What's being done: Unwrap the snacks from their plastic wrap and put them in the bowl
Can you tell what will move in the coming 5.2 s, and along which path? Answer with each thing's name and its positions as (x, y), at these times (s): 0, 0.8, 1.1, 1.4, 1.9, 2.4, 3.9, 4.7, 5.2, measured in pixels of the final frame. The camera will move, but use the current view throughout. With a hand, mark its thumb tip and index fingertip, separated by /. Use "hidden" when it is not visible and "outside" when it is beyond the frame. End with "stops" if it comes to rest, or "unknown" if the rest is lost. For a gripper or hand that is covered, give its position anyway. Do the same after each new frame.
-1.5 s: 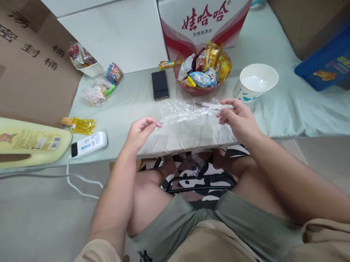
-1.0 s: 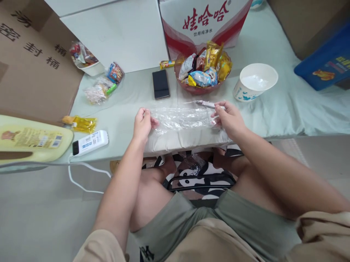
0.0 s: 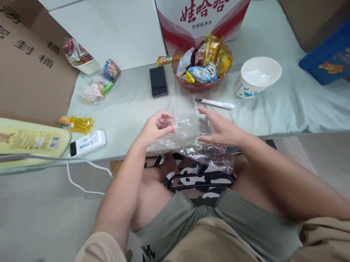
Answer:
clear plastic wrap sheet: (192, 140) (192, 127) (189, 126) (185, 123) (182, 123) (182, 111) (186, 106) (197, 110) (249, 71)
left hand: (176, 130)/(171, 120) (184, 120)/(181, 114) (182, 123)/(178, 111) (173, 112)/(171, 110) (174, 115)/(166, 101) (179, 113)/(176, 111) (180, 113)/(174, 107) (183, 108)/(180, 107) (179, 109)/(178, 113)
right hand: (198, 139)/(194, 113) (195, 122)/(189, 113) (196, 120)/(192, 109) (194, 115)/(194, 116) (196, 106)/(196, 95) (191, 109)/(192, 103) (194, 109)/(200, 110) (197, 116)/(204, 115) (255, 79)/(256, 75)

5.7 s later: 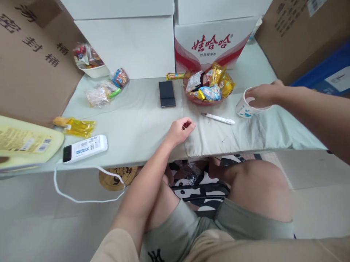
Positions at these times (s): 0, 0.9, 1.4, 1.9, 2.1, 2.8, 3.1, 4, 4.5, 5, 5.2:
clear plastic wrap sheet: (96, 96) (96, 96) (96, 106) (163, 116) (200, 122) (205, 121) (207, 124) (188, 115) (199, 118) (194, 117) (201, 122)
yellow snack packet: (97, 95) (97, 95) (97, 106) (162, 114) (196, 118) (199, 119) (201, 122) (183, 115) (192, 118) (189, 117) (196, 121)
white utility knife: (219, 119) (219, 119) (219, 119) (219, 119) (219, 119) (219, 119) (219, 119) (215, 121) (206, 120) (218, 118) (221, 117)
left hand: (196, 125)/(191, 129) (182, 127)/(186, 123) (184, 132)/(187, 131) (188, 119)/(178, 128) (197, 114)/(194, 114) (205, 117)/(197, 114) (208, 121)/(201, 117) (190, 116)/(176, 111) (200, 123)/(186, 115) (194, 119)/(180, 114) (199, 122)/(189, 116)
right hand: (248, 94)/(249, 96) (102, 111)/(90, 105) (107, 110)/(91, 108) unknown

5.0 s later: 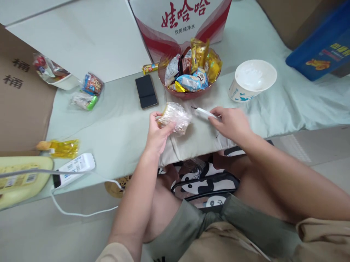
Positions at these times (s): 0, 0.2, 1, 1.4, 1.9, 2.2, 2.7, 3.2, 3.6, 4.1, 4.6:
clear plastic wrap sheet: (176, 118) (186, 122) (187, 122) (188, 129) (173, 130) (174, 131) (182, 139) (178, 146) (184, 144) (185, 146) (174, 143)
yellow snack packet: (172, 117) (181, 120) (185, 124) (179, 131) (179, 131) (185, 131) (186, 134) (192, 136) (213, 117) (206, 66) (206, 66)
left hand: (176, 122)/(160, 116) (182, 123)/(171, 117) (171, 119)/(169, 121) (145, 114)/(144, 113) (153, 119)/(148, 122) (155, 116)/(152, 123) (166, 123)/(162, 125) (172, 135)/(170, 133) (157, 119)/(154, 124) (163, 122)/(159, 124) (150, 115)/(148, 121)
right hand: (210, 118)/(208, 117) (210, 120)/(201, 109) (207, 129)/(205, 130) (226, 99)/(222, 92) (198, 132)/(189, 119) (211, 130)/(206, 136) (207, 171)/(191, 172) (197, 143)/(186, 129) (204, 123)/(201, 122) (229, 58)/(237, 47) (194, 145)/(188, 133)

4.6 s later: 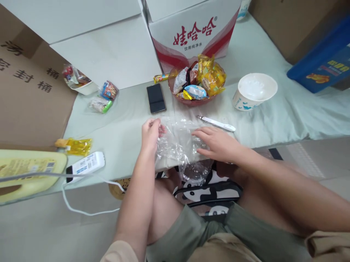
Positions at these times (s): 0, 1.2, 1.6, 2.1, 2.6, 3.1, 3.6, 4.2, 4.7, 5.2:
clear plastic wrap sheet: (180, 146) (184, 137) (179, 139) (183, 125) (187, 138) (189, 153) (185, 133) (183, 131) (189, 140) (184, 139)
left hand: (159, 119)/(157, 124) (163, 135)/(160, 132) (152, 125)/(146, 120) (158, 124)/(147, 117) (161, 130)/(151, 112) (175, 135)/(170, 120) (165, 123)/(176, 124) (176, 135)/(173, 128) (173, 142)/(180, 132) (175, 137)/(170, 127)
right hand: (199, 148)/(193, 137) (217, 123)/(218, 125) (211, 130)/(212, 118) (211, 124)/(211, 109) (216, 132)/(211, 118) (193, 144)/(194, 145) (193, 125)/(196, 125) (197, 132)/(186, 122) (203, 127)/(195, 121) (193, 132)/(194, 127)

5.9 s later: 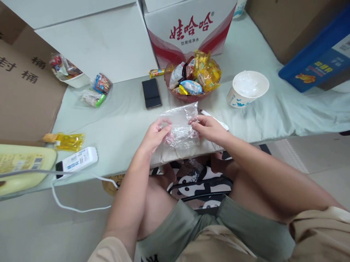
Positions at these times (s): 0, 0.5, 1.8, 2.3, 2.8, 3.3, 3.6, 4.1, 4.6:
clear plastic wrap sheet: (180, 126) (179, 124) (185, 130) (180, 124) (187, 121) (186, 127) (191, 122) hidden hidden
left hand: (175, 127)/(171, 124) (174, 135)/(168, 116) (163, 131)/(169, 130) (168, 128)/(160, 113) (189, 131)/(185, 114) (184, 125)/(187, 122) (171, 115)/(174, 116) (169, 117)/(171, 125) (168, 119)/(170, 126)
right hand: (187, 125)/(189, 125) (194, 130)/(190, 114) (197, 118)/(198, 125) (195, 124)/(199, 121) (186, 131)/(195, 131) (185, 130)/(187, 120) (195, 123)/(202, 121) (236, 93)/(237, 96) (234, 104)/(236, 102)

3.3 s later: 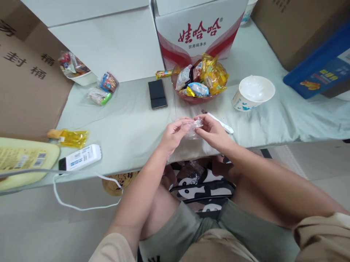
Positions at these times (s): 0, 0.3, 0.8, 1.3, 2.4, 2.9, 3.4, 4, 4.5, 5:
green and white snack in plastic wrap: (100, 95) (100, 95) (100, 95) (100, 95) (98, 100) (155, 130) (181, 128) (183, 127) (179, 127) (187, 135)
left hand: (192, 125)/(193, 122) (179, 115)/(181, 117) (176, 117)/(177, 125) (175, 119)/(176, 126) unknown
right hand: (192, 130)/(194, 121) (202, 124)/(209, 122) (242, 96)/(243, 99) (240, 107)/(242, 105) (101, 118)/(100, 110) (164, 145)/(161, 141) (184, 146)/(184, 141) (185, 147)/(184, 141) (193, 144)/(185, 136) (190, 135)/(194, 138)

